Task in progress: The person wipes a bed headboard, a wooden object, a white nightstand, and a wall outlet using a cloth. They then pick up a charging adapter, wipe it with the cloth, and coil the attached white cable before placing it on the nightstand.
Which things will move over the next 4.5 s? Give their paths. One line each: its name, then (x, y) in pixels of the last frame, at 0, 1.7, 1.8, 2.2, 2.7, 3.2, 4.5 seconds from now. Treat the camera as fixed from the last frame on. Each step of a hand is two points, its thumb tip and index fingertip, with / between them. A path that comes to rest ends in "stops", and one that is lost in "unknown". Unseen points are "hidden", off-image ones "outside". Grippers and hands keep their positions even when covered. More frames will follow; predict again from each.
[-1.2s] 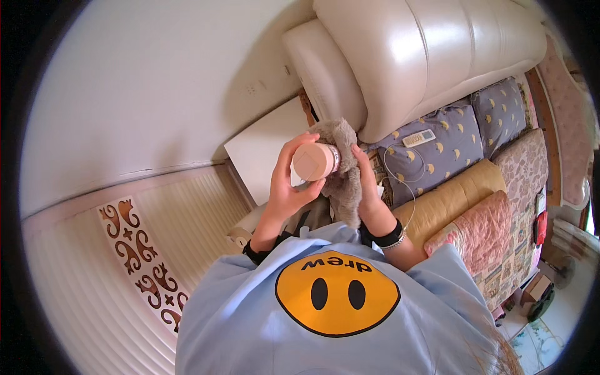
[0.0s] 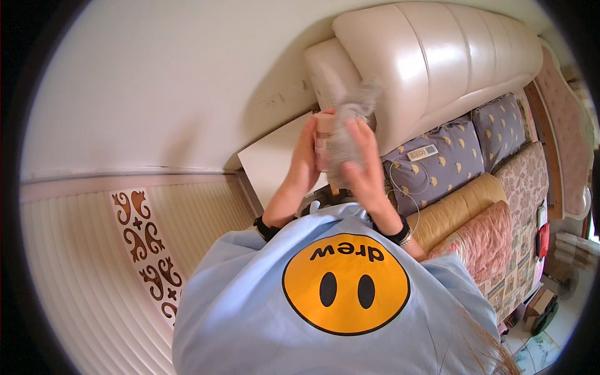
gray cloth: (347, 136) (384, 118) (386, 106) (354, 30) (374, 77) (407, 53) (418, 81)
pink jar: (325, 141) (279, 145) (276, 145) (276, 164) (265, 164) (253, 172) (286, 193)
left hand: (306, 118)/(331, 111) (250, 136)/(267, 118) (246, 137)/(263, 119) (247, 155)/(266, 143) (239, 157)/(258, 146) (227, 167)/(245, 154) (285, 187)/(279, 169)
right hand: (345, 162)/(355, 121) (394, 111)/(398, 104) (398, 97)/(402, 90) (334, 30)/(336, 13) (364, 95)/(358, 82) (399, 54)/(405, 35) (405, 91)/(417, 74)

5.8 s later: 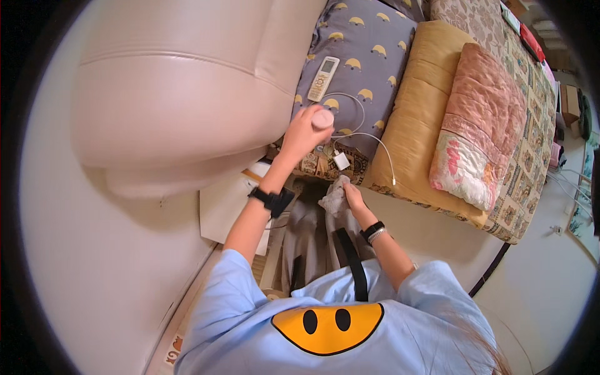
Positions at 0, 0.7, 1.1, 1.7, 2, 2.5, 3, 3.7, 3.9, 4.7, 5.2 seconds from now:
gray cloth: (335, 195) (346, 196) (340, 190) (331, 202) (312, 194) (304, 219) (269, 227) (252, 256) (249, 238) (305, 171) (440, 169)
pink jar: (322, 122) (340, 79) stops
wooden back scratcher: (251, 175) (251, 175) (251, 175) (251, 175) (251, 175) (242, 184) (230, 239) (235, 264) (251, 265) (252, 273) (284, 266)
left hand: (331, 129)/(319, 106) (343, 93)/(332, 74) (326, 124)/(319, 114) (260, 199)/(254, 201) (261, 194)/(256, 196) (270, 200)/(275, 200) (261, 255)/(265, 256) (281, 309)/(279, 307) (286, 318)/(283, 315) (232, 279)/(234, 284) (236, 279)/(236, 286)
right hand: (344, 181)/(338, 186) (356, 184)/(351, 189) (346, 174)/(340, 178) (315, 191)/(326, 193) (296, 190)/(302, 185) (283, 218)/(289, 216) (260, 211)/(256, 221) (244, 247)/(244, 238) (243, 227)/(241, 218) (324, 149)/(318, 139) (460, 169)/(443, 141)

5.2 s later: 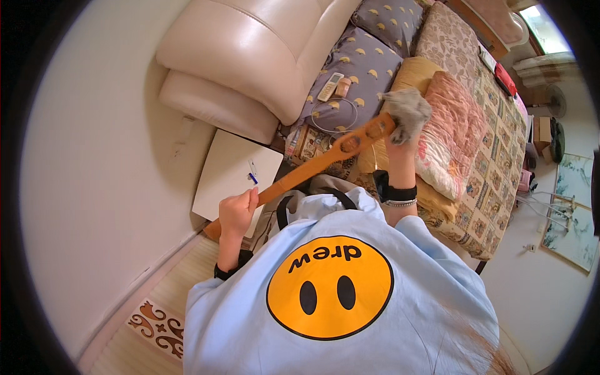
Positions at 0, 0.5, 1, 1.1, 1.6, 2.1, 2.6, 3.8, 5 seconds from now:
gray cloth: (407, 112) (338, 125) (388, 102) (387, 99) (405, 89) (322, 116) (338, 103) (366, 106) (298, 188)
wooden back scratcher: (305, 172) (312, 147) (328, 152) (329, 149) (292, 99) (339, 86) (356, 82) (377, 90) (356, 103)
left hand: (256, 189)/(251, 202) (278, 172)/(275, 184) (294, 172)/(286, 186) (294, 173)/(286, 186) (256, 148)/(261, 166) (310, 126)/(305, 133) (307, 140)/(310, 144) (310, 163)/(305, 162) (258, 180)/(255, 180)
right hand: (418, 111)/(407, 96) (345, 121)/(345, 108) (402, 86)/(397, 85) (403, 83)/(399, 83) (418, 84)/(407, 77) (321, 104)/(326, 94) (337, 91)/(328, 87) (366, 98)/(364, 101) (294, 180)/(306, 184)

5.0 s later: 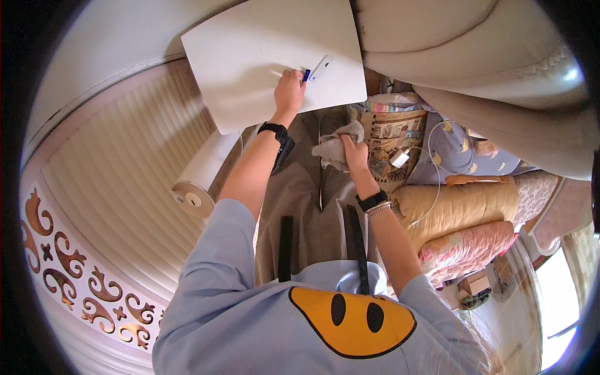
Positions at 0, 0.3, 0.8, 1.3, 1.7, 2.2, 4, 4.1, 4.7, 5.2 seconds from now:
gray cloth: (336, 146) (343, 144) (343, 150) (343, 148) (344, 152) (348, 129) (363, 145) (367, 145) (390, 169) (373, 171)
small blue-headed razor: (306, 75) (305, 79) (304, 79) (306, 77) (303, 80) (301, 85) (306, 86) (302, 91) hidden hidden
small flat white tool: (321, 67) (321, 67) (321, 67) (321, 67) (321, 67) (321, 67) (319, 70) (315, 70) (446, 143) (482, 160)
left hand: (304, 82)/(301, 77) (300, 84)/(298, 79) (299, 78)/(297, 72) (306, 79)/(303, 68) (306, 78)/(302, 71) (299, 77)/(294, 74) (312, 75)/(308, 73) (309, 75)/(305, 72) (435, 144)/(435, 135) (472, 158)/(478, 153)
right hand: (343, 135)/(348, 151) (347, 131)/(354, 148) (349, 137)/(354, 151) (348, 137)/(354, 145) (346, 142)/(353, 151) (350, 127)/(357, 124) (362, 142)/(369, 144) (365, 143)/(371, 144) (390, 165)/(388, 164) (377, 169)/(373, 168)

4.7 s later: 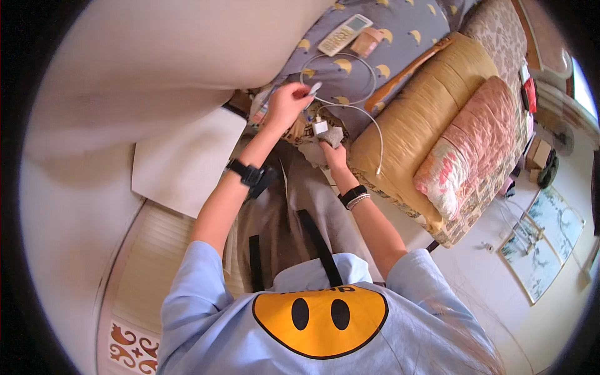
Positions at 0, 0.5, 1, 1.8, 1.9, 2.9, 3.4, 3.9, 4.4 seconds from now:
gray cloth: (326, 142) (315, 157) (322, 140) (231, 159) (228, 161) (178, 178) (201, 188) (223, 187) (200, 171)
small flat white tool: (315, 88) (384, 54) (377, 56) stops
left hand: (312, 98)/(308, 91) (375, 63)/(376, 52) (345, 86)/(343, 76) (215, 177)/(208, 167) (218, 179)/(207, 166) (176, 193)/(185, 189) (206, 188)/(207, 184) (208, 212)/(209, 195) (186, 196)/(183, 183)
right hand: (320, 141)/(324, 140) (314, 153)/(316, 153) (313, 143)/(318, 139) (231, 153)/(235, 146) (226, 157)/(231, 150) (190, 178)/(194, 169) (210, 205)/(199, 186) (248, 198)/(244, 172) (220, 170)/(220, 160)

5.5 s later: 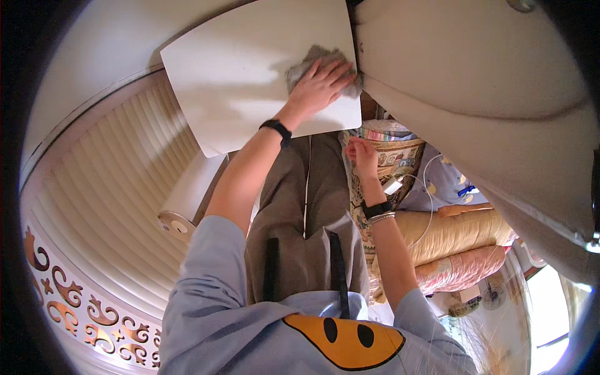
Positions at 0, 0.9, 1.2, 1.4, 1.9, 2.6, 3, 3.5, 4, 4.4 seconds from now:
gray cloth: (322, 71) (302, 82) (286, 119) (294, 58) (183, 77) (239, 44) (212, 50) (317, 19) (207, 31) (177, 64)
left hand: (339, 93)/(353, 75) (323, 106)/(329, 83) (307, 135)/(311, 113) (315, 73)/(317, 50) (203, 79)/(189, 69) (262, 43)/(251, 24) (243, 17)/(229, 3) (351, 34)/(352, 14) (228, 30)/(220, 14) (190, 71)/(174, 65)
right hand: (357, 140)/(350, 138) (330, 137)/(324, 135) (320, 140)/(315, 140) (338, 127)/(331, 126) (316, 133)/(309, 131) (336, 127)/(329, 127) (328, 132)/(320, 131) (333, 134)/(326, 134) (331, 135)/(325, 135) (304, 132)/(297, 132)

